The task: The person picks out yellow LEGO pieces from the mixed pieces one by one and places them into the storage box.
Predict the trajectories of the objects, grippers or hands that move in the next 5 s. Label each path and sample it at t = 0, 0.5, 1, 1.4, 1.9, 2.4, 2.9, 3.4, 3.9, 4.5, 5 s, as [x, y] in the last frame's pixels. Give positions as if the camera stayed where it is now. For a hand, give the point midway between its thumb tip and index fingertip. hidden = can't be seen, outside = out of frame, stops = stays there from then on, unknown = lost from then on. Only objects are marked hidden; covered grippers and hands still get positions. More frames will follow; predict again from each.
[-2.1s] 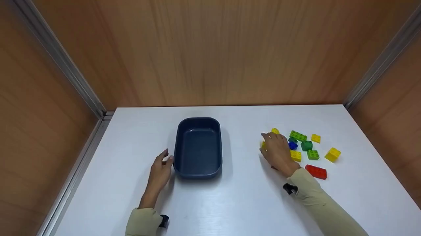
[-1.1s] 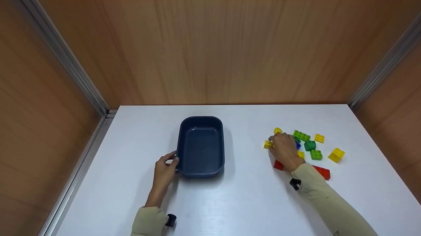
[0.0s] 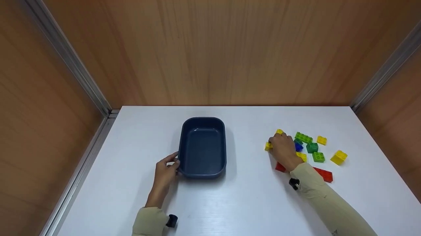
small square yellow brick: [268, 146] [261, 143] [251, 141] [243, 140] [233, 139] [223, 141] [214, 143] [205, 147] [200, 153] [195, 161] [193, 163]
right hand: [267, 145] [259, 143] [248, 142] [240, 140] [229, 139] [220, 141] [212, 143] [205, 146] [198, 150] [193, 157] [191, 159]

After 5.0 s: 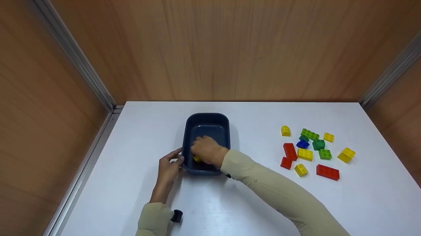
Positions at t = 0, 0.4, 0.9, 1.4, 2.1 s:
right hand: [195, 155] [194, 157] [195, 157] [198, 154] [224, 143]

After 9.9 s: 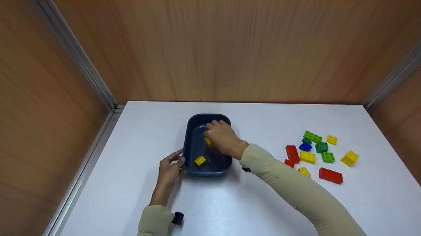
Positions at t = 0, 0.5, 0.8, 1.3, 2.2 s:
rounded yellow brick: [208, 142] [204, 146] [203, 147] stops
right hand: [205, 139] [200, 142] [199, 144] [198, 146] [202, 143]

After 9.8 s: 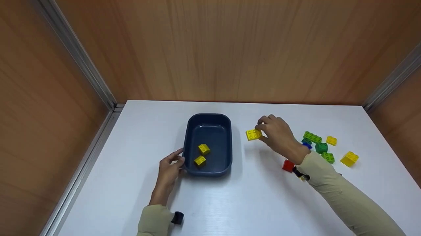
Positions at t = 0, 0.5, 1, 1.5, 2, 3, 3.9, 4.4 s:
rectangular yellow brick: [253, 134] [244, 135] [232, 137] [220, 142] [213, 150] [210, 159] stops
right hand: [254, 134] [244, 135] [232, 136] [220, 141] [212, 146] [206, 153] [206, 155] [211, 145]

